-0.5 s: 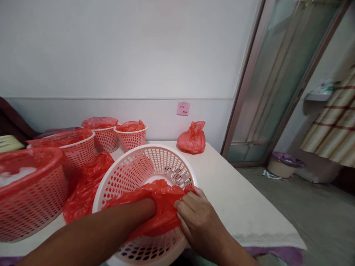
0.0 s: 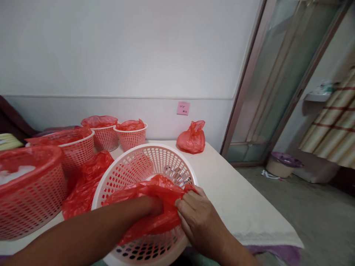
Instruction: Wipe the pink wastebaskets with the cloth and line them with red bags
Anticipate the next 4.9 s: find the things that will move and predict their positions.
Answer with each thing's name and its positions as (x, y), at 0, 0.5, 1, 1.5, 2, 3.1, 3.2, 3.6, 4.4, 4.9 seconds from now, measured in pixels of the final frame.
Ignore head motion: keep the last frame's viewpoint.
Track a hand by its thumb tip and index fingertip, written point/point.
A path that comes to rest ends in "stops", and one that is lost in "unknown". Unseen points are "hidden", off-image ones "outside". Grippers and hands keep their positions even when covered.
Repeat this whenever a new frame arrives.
pink perforated wastebasket: (146, 205) (151, 201) (154, 181) (145, 184) (145, 184) (140, 207) stops
red plastic bag: (158, 205) (159, 204) (159, 182) (150, 171) (150, 176) (154, 188) (150, 189) (156, 187) (156, 196) (156, 195)
right hand: (181, 209)/(179, 216) (186, 201)/(185, 209) (190, 189)/(190, 193) (188, 182)/(179, 176) (184, 182)/(180, 182) (198, 201)/(185, 189) (192, 202)/(174, 188) (183, 201)/(183, 210) (185, 235)/(181, 242) (177, 238)/(171, 240)

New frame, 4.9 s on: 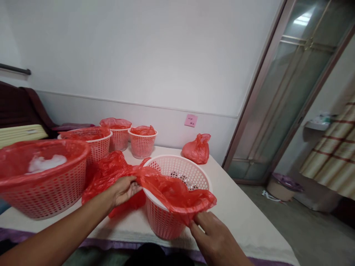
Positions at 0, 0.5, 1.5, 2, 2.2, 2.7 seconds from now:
red plastic bag: (175, 194) (173, 189) (174, 187) (168, 191) (168, 190) (172, 190)
left hand: (142, 179)/(140, 177) (140, 172)/(138, 177) (157, 179)/(149, 179) (139, 179)/(139, 179) (140, 183)/(139, 182) (138, 171)/(144, 179)
right hand: (195, 228)/(189, 230) (183, 220)/(181, 214) (163, 212)/(159, 215) (162, 217)/(157, 217) (165, 217)/(158, 218) (183, 232)/(172, 231)

